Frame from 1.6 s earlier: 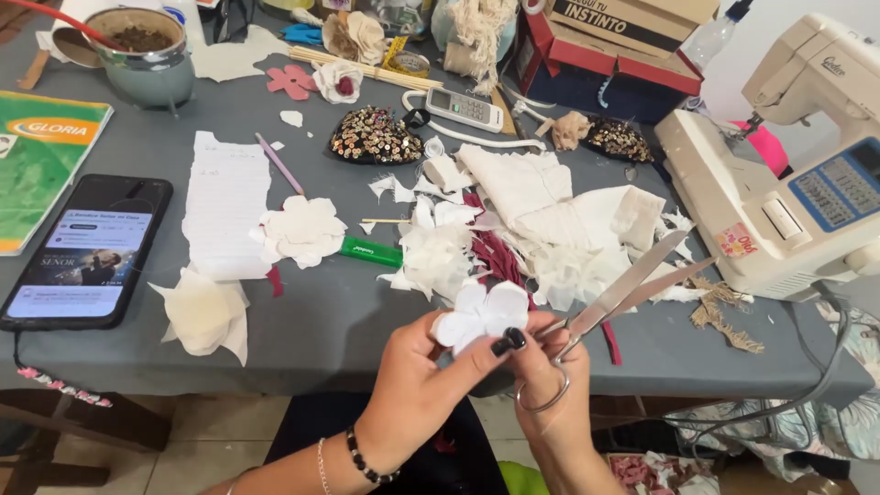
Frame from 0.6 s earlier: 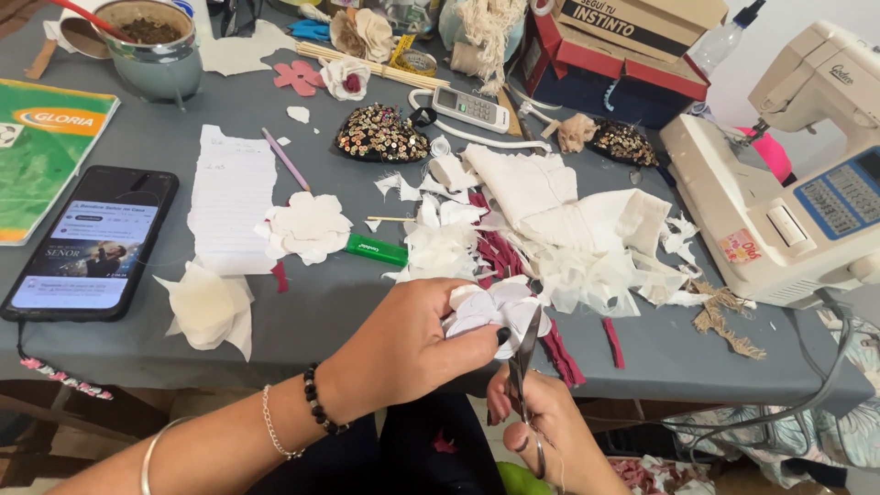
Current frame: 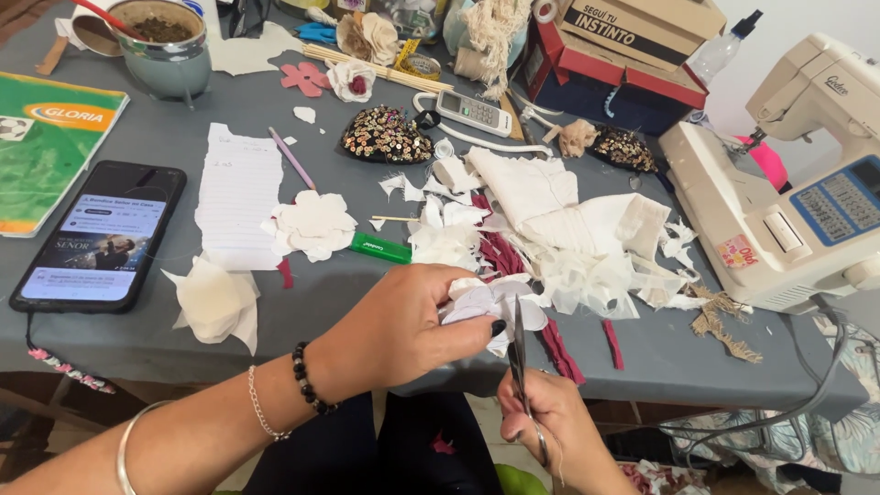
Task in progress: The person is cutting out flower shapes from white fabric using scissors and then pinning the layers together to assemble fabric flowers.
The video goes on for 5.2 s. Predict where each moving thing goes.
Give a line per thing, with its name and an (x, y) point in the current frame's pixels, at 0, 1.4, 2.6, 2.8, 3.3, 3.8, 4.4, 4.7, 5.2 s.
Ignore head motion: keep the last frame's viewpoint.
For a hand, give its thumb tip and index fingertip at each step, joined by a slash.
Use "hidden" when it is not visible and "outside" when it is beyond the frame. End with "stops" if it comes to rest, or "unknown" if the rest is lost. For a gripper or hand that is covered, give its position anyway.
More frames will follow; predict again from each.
metal scissors: (518, 364) (512, 366) (521, 330) (519, 319) (522, 322) (527, 334) (530, 340) (524, 340) (523, 338)
white paper flower template: (498, 305) (496, 321) (506, 369) (507, 363) (513, 366) (504, 357) (492, 350) (479, 346) (473, 339)
pin with pink head: hidden hidden (516, 373) (521, 369) (524, 368) (511, 361) (490, 356) (478, 353) (473, 344)
left hand: (481, 325)/(437, 325) (482, 342)/(431, 333) (505, 338)/(502, 335) (506, 335)/(502, 333) (509, 331)/(509, 333) (507, 320)/(504, 313) (505, 328)/(511, 322) (498, 314)/(501, 324) (501, 303)/(491, 314)
right hand: (507, 413)/(521, 421) (498, 407)/(523, 406) (526, 424)/(508, 435) (512, 407)/(500, 425) (504, 410)/(504, 427) (509, 397)/(527, 411) (520, 401)/(528, 413) (522, 407)/(536, 402) (507, 386)/(532, 393)

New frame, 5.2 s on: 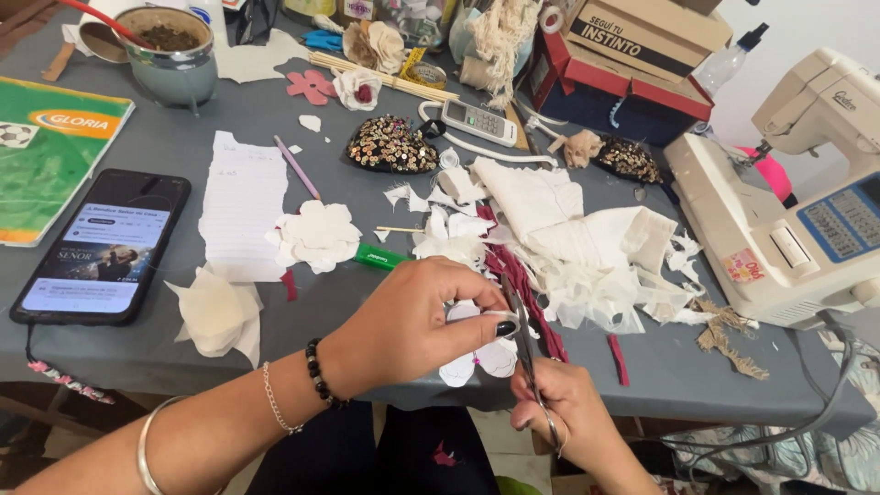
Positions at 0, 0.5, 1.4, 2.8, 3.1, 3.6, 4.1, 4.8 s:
metal scissors: (525, 351) (544, 335) (532, 304) (507, 377) (511, 376) (513, 383) (514, 377) (512, 254)
white paper flower template: (476, 355) (474, 346) (469, 327) (464, 388) (457, 393) (445, 406) (437, 406) (410, 324)
pin with pink head: (476, 360) (472, 349) hidden (449, 397) (440, 399) (443, 404) (440, 402) (415, 342)
left hand: (504, 319)/(494, 329) (503, 311)/(494, 320) (430, 327)/(449, 314) (480, 346)/(480, 355) (472, 354)/(478, 361) (474, 361)/(478, 363) (470, 357)/(474, 362) (397, 294)/(417, 282)
right hand: (509, 401)/(534, 408) (536, 379)/(527, 382) (518, 335)/(527, 330) (501, 435)/(511, 434) (519, 447)/(532, 431) (521, 450)/(533, 434) (514, 437)/(548, 432) (538, 293)/(541, 265)

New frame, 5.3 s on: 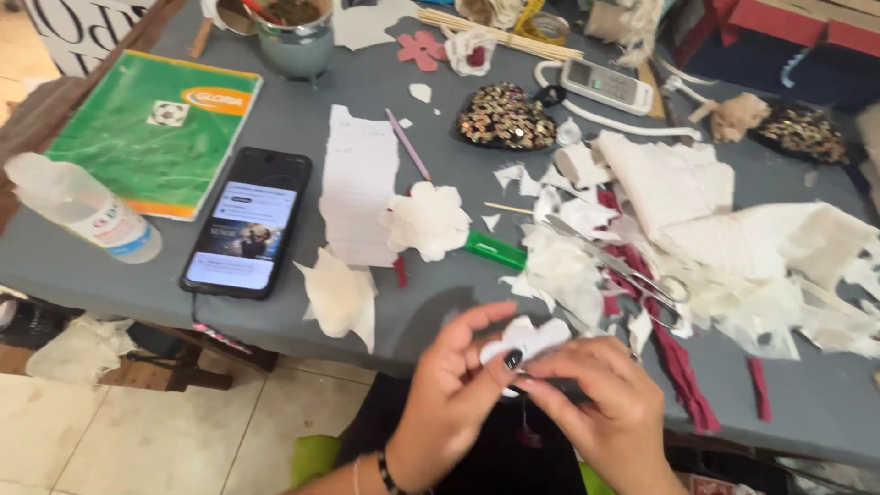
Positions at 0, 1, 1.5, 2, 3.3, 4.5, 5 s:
white paper flower template: (525, 344) (492, 322) (508, 301) (451, 299) stops
white fabric flower cutout: hidden hidden (434, 301) (415, 294) (498, 319) (500, 314) (478, 314)
white fabric flower cutout: hidden hidden hidden hidden hidden (506, 314) (560, 320)
pin with pink head: (520, 371) (505, 348) (499, 338) stops
left hand: (516, 360)/(514, 309) (479, 325)/(475, 283) (413, 318)/(408, 265) (386, 307)/(391, 261) (472, 343)/(468, 285) (495, 356)/(481, 302) (446, 321)/(445, 277)
right hand: (521, 380)/(531, 367) (514, 325)/(525, 323) (542, 306)/(537, 296) (557, 389)/(539, 338) (530, 316)/(552, 267) (519, 348)/(511, 333) (601, 321)/(597, 303)

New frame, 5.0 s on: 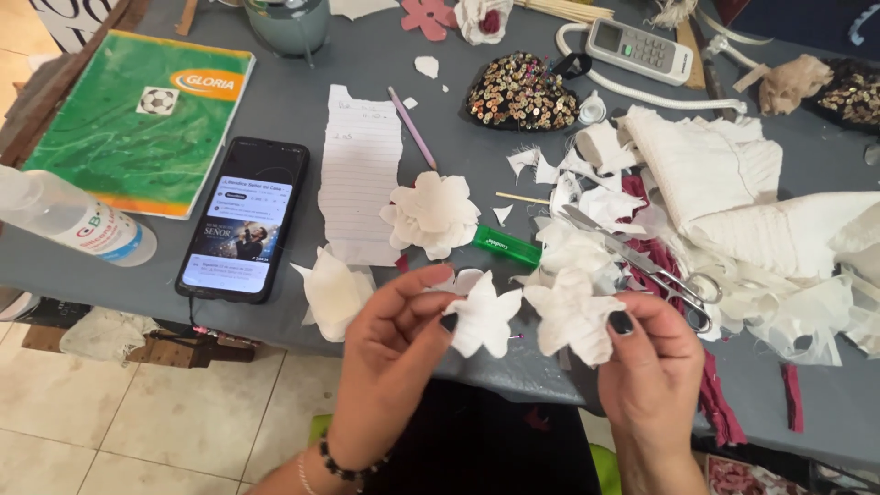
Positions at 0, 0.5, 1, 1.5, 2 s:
white fabric flower cutout: (483, 315) (426, 201) (416, 214) hidden hidden
white fabric flower cutout: (573, 315) (614, 309) (500, 162) (433, 205) (433, 205)
left hand: (448, 322)/(448, 274) (391, 172)/(416, 133) (342, 292)/(355, 240) (381, 330)/(373, 276) (454, 352)/(463, 297)
right hand: (618, 320)/(614, 300) (654, 317)/(653, 295) (525, 170)/(510, 152) (553, 200)/(528, 162) (793, 348)/(796, 326)

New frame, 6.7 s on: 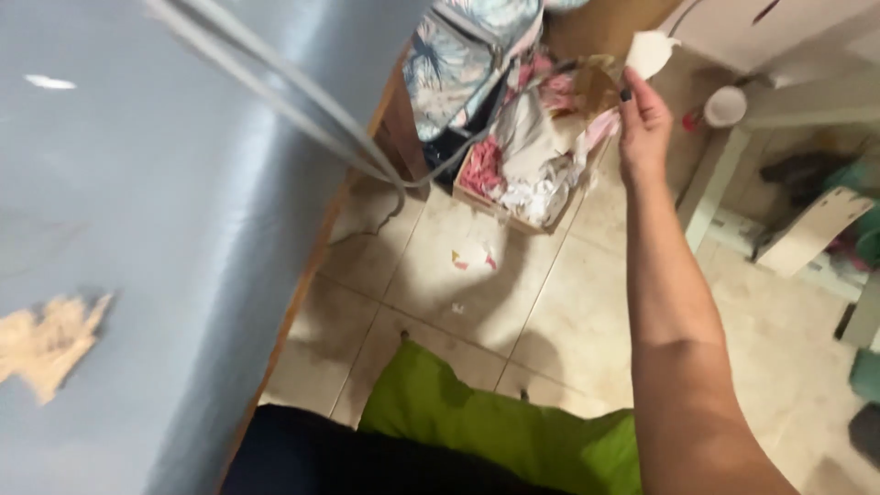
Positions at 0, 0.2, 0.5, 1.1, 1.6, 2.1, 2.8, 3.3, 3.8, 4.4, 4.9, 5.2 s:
large cream fabric piece: (643, 58) (614, 69) (653, 61) hidden hidden outside outside outside outside outside hidden outside
right hand: (625, 98)/(630, 77) (655, 45)/(662, 2) (731, 7)/outside unknown

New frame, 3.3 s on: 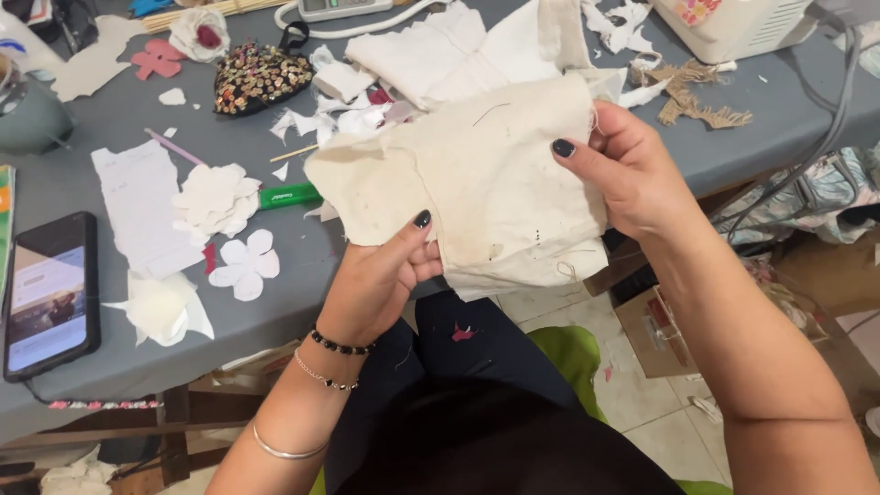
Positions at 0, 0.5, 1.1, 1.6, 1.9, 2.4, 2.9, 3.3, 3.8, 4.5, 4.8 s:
large cream fabric piece: (474, 186) (459, 182) (454, 204) (483, 263) (466, 280) (481, 271) (469, 286) (462, 305) (408, 258) (436, 320) (415, 319)
left hand: (424, 216)/(433, 186) (378, 215)/(387, 186) (327, 230)/(339, 197) (453, 206)/(444, 160) (351, 188)/(344, 178) (377, 193)/(380, 195) (465, 235)/(471, 236) (448, 300)/(432, 237) (174, 348)/(280, 255) (304, 372)/(352, 382) (317, 337)/(333, 359)
right hand: (551, 141)/(549, 105) (555, 153)/(554, 101) (568, 149)/(560, 126) (511, 262)/(475, 179) (586, 259)/(572, 259) (639, 242)/(618, 231) (689, 255)/(687, 258) (514, 229)/(500, 237) (553, 195)/(541, 202) (543, 256)/(541, 276) (540, 242)/(540, 266)

